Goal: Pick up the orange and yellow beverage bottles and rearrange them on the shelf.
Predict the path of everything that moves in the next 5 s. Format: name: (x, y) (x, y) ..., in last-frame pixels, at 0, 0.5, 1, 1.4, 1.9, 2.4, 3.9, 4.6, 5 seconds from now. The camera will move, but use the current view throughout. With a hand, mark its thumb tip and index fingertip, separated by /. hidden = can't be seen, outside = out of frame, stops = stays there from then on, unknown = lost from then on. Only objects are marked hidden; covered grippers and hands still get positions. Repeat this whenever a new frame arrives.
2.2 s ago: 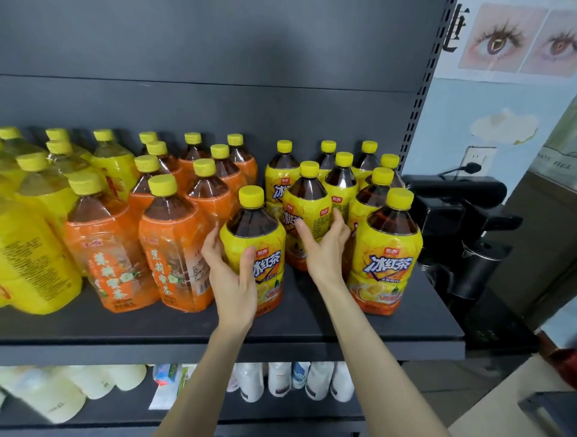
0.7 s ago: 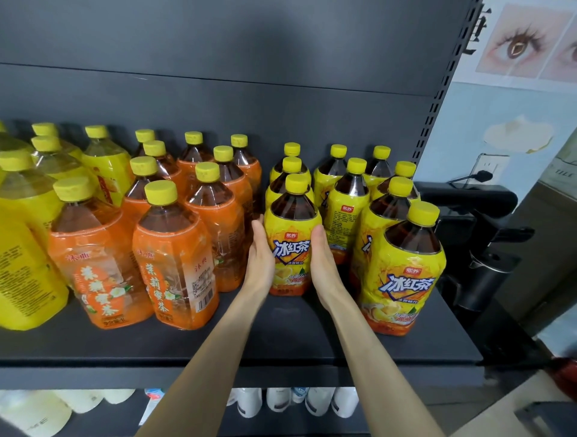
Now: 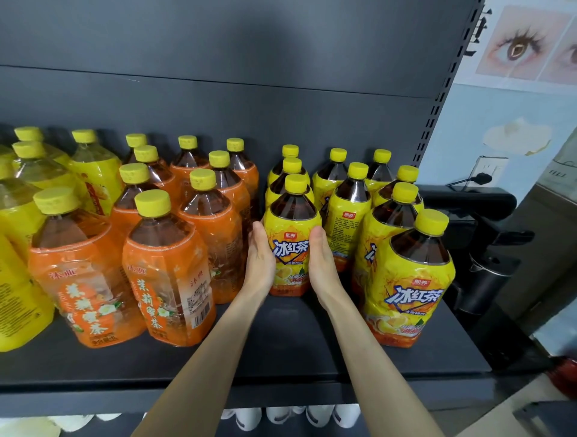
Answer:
yellow-label iced tea bottle: (292, 240) (293, 242) (316, 248) stops
yellow-label iced tea bottle: (410, 284) (410, 284) (410, 284) (418, 289) (365, 282) (357, 275) (419, 278) (424, 279) (414, 280)
yellow-label iced tea bottle: (381, 234) (381, 234) (381, 234) (381, 234) (381, 234) (399, 246) (410, 242) stops
yellow-label iced tea bottle: (348, 216) (348, 216) (348, 216) (348, 216) (348, 216) (348, 216) (355, 225) (343, 216) (345, 198)
left hand: (258, 219)/(266, 217) (268, 239)/(264, 224) (319, 255)/(329, 254) (406, 274)/(386, 254) (371, 269)/(326, 239) (356, 264)/(318, 237) (386, 199)/(356, 156) (335, 218)/(352, 162) (340, 189)/(337, 157)
right hand: (312, 225)/(302, 216) (311, 240)/(317, 229) (415, 267)/(406, 258) (444, 281)/(446, 259) (411, 271)/(411, 241) (395, 254)/(412, 230) (431, 286)/(432, 255) (429, 283)/(436, 255) (418, 285)/(429, 257)

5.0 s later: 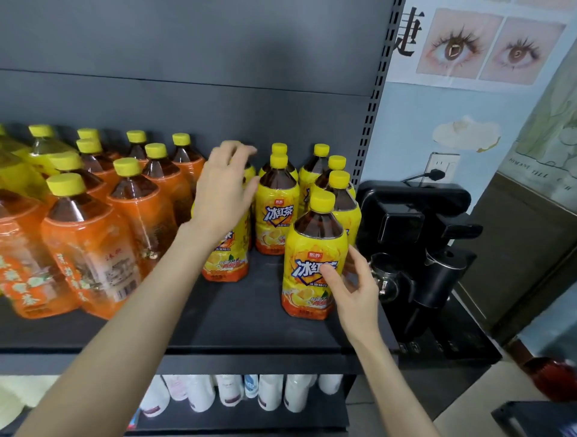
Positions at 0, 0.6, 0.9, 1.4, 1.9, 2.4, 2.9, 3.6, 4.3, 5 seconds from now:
yellow-label iced tea bottle: (226, 243) (217, 226) stops
yellow-label iced tea bottle: (315, 259) (270, 234) (271, 229) (272, 225) (268, 227) (268, 226) (282, 222) (282, 221) (277, 225) (274, 228)
yellow-label iced tea bottle: (343, 207) (343, 207) (343, 207) (343, 207) (343, 207) (343, 207) (339, 226) (331, 224) (326, 227) (326, 227)
left hand: (254, 176)/(251, 147) (220, 219)/(205, 202) (223, 224)/(213, 206) (221, 225)/(215, 213) (221, 239)/(200, 218) (262, 242)/(254, 231) (296, 214)/(266, 188) (292, 212)/(266, 188) (278, 245)/(267, 205) (256, 258)/(212, 231)
right hand: (320, 264)/(338, 240) (277, 236)/(304, 221) (261, 239)/(293, 220) (262, 235)/(294, 217) (269, 250)/(295, 233) (327, 248)/(327, 242) (328, 225)/(361, 200) (326, 220)/(339, 200) (312, 248)/(342, 212) (304, 257)/(352, 223)

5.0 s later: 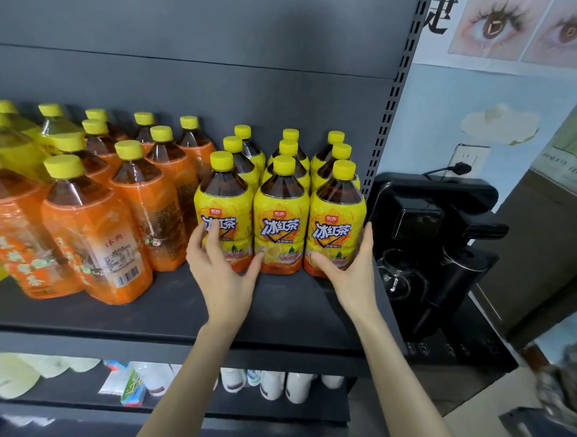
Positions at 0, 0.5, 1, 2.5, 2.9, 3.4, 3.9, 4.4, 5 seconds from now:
yellow-label iced tea bottle: (225, 216) (227, 215) (228, 214) (175, 193) stops
orange jasmine tea bottle: (25, 234) (25, 234) (25, 234) (25, 234) (23, 228) (41, 237) (44, 244) (30, 241) (88, 236)
orange jasmine tea bottle: (96, 239) (96, 239) (96, 239) (96, 239) (98, 236) (152, 245) stops
left hand: (260, 250)/(215, 221) (242, 241)/(197, 211) (244, 240)/(200, 214) (26, 250)/(31, 240) (15, 241)/outside (35, 248)/(15, 213) (4, 253)/(23, 220) outside/(3, 215) (24, 146)/(44, 143)
right hand: (310, 253)/(364, 219) (314, 245)/(365, 225) (314, 244)/(363, 224) (102, 238)/(122, 224) (56, 241)/(132, 215) (128, 248)/(183, 226) (54, 265)/(86, 246) (4, 252)/(55, 217) (46, 244)/(114, 224)

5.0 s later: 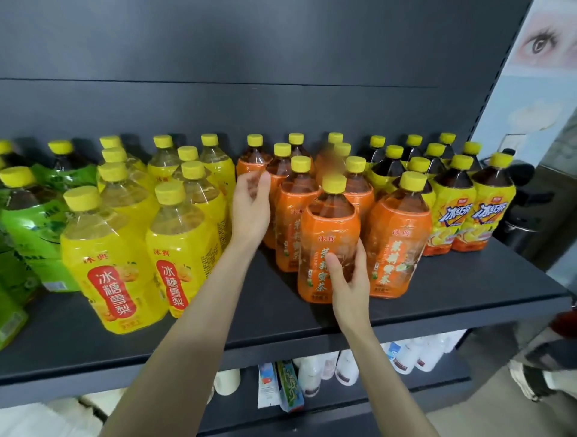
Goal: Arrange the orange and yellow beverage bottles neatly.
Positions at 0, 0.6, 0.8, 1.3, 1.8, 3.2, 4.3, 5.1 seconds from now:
orange jasmine tea bottle: (329, 243) (329, 243) (329, 243) (329, 242) (329, 241) (261, 238) (263, 219) (262, 219)
orange jasmine tea bottle: (277, 176) (275, 185) (267, 190) (261, 192) (259, 191) (260, 167) stops
orange jasmine tea bottle: (295, 214) (295, 214) (295, 214) (295, 214) (295, 214) (301, 211) (305, 203) (304, 198)
left hand: (265, 172)/(260, 169) (286, 144)/(281, 141) (269, 141)/(263, 140) (266, 177)/(237, 171) (255, 184)/(229, 179) (255, 237)/(229, 224) (269, 221)/(233, 206) (276, 227)/(235, 214)
right hand: (327, 252)/(349, 229) (330, 249)/(351, 230) (329, 250)/(351, 232) (329, 251)/(350, 232) (329, 254)/(351, 233) (305, 224)/(313, 180) (316, 222)/(319, 176) (321, 227)/(316, 185)

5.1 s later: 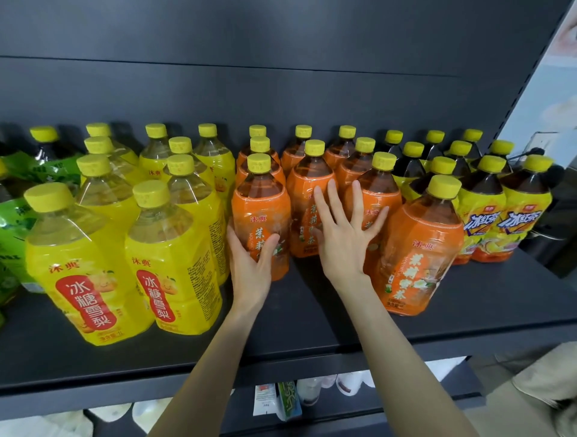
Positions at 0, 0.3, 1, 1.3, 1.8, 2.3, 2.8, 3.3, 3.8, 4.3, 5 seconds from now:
orange jasmine tea bottle: (419, 250) (419, 250) (419, 250) (406, 255) (330, 245) (321, 231) (319, 222) stops
orange jasmine tea bottle: (309, 200) (309, 199) (311, 160) stops
orange jasmine tea bottle: (377, 198) (377, 198) (377, 198) (377, 198) (377, 198) (372, 217) stops
left hand: (277, 232)/(232, 214) (278, 232)/(233, 213) (351, 264)/(338, 249) (393, 280)/(366, 255) (346, 275)/(296, 247) (337, 260)/(290, 241) (329, 250)/(289, 235) (321, 251)/(290, 236) (318, 252)/(286, 237) (304, 228)/(225, 216) (302, 230)/(228, 216)
right hand: (327, 231)/(324, 186) (321, 228)/(322, 185) (418, 253)/(461, 231) (418, 264)/(431, 230) (374, 251)/(400, 223) (364, 244)/(392, 221) (368, 244)/(393, 225) (368, 245)/(392, 224) (366, 245)/(391, 222) (370, 212)/(380, 197) (368, 208)/(372, 196)

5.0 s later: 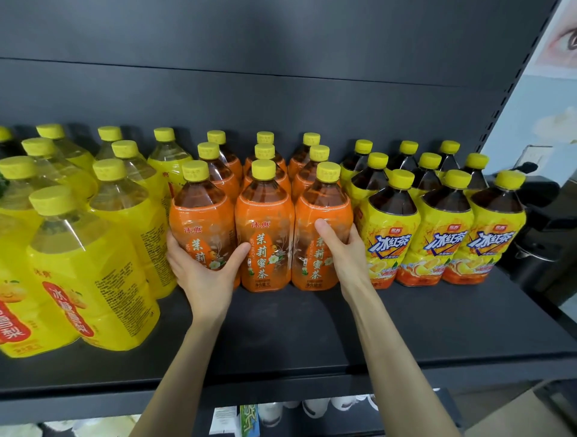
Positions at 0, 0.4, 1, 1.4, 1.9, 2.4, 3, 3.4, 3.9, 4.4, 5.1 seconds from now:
yellow pear drink bottle: (18, 288) (18, 288) (18, 288) (18, 288) (18, 288) (18, 288) (18, 288) (18, 288) (4, 278) (4, 281) outside
yellow pear drink bottle: (92, 276) (92, 276) (92, 276) (92, 276) (92, 276) (92, 276) (92, 276) (92, 276) (86, 277) (90, 278) (32, 280)
left hand: (246, 242)/(171, 225) (244, 242)/(169, 224) (248, 250)/(165, 232) (254, 257)/(173, 239) (252, 259)/(170, 241) (219, 298)/(211, 297) (17, 351)/(21, 352) outside outside outside outside
right hand: (315, 222)/(329, 208) (312, 224)/(325, 212) (302, 251)/(346, 224) (303, 255)/(348, 228) (303, 257)/(348, 229) (322, 288)/(323, 278) (135, 320)/(139, 308) (37, 310)/(106, 275) (29, 287)/(129, 246) (65, 283)/(129, 250) outside

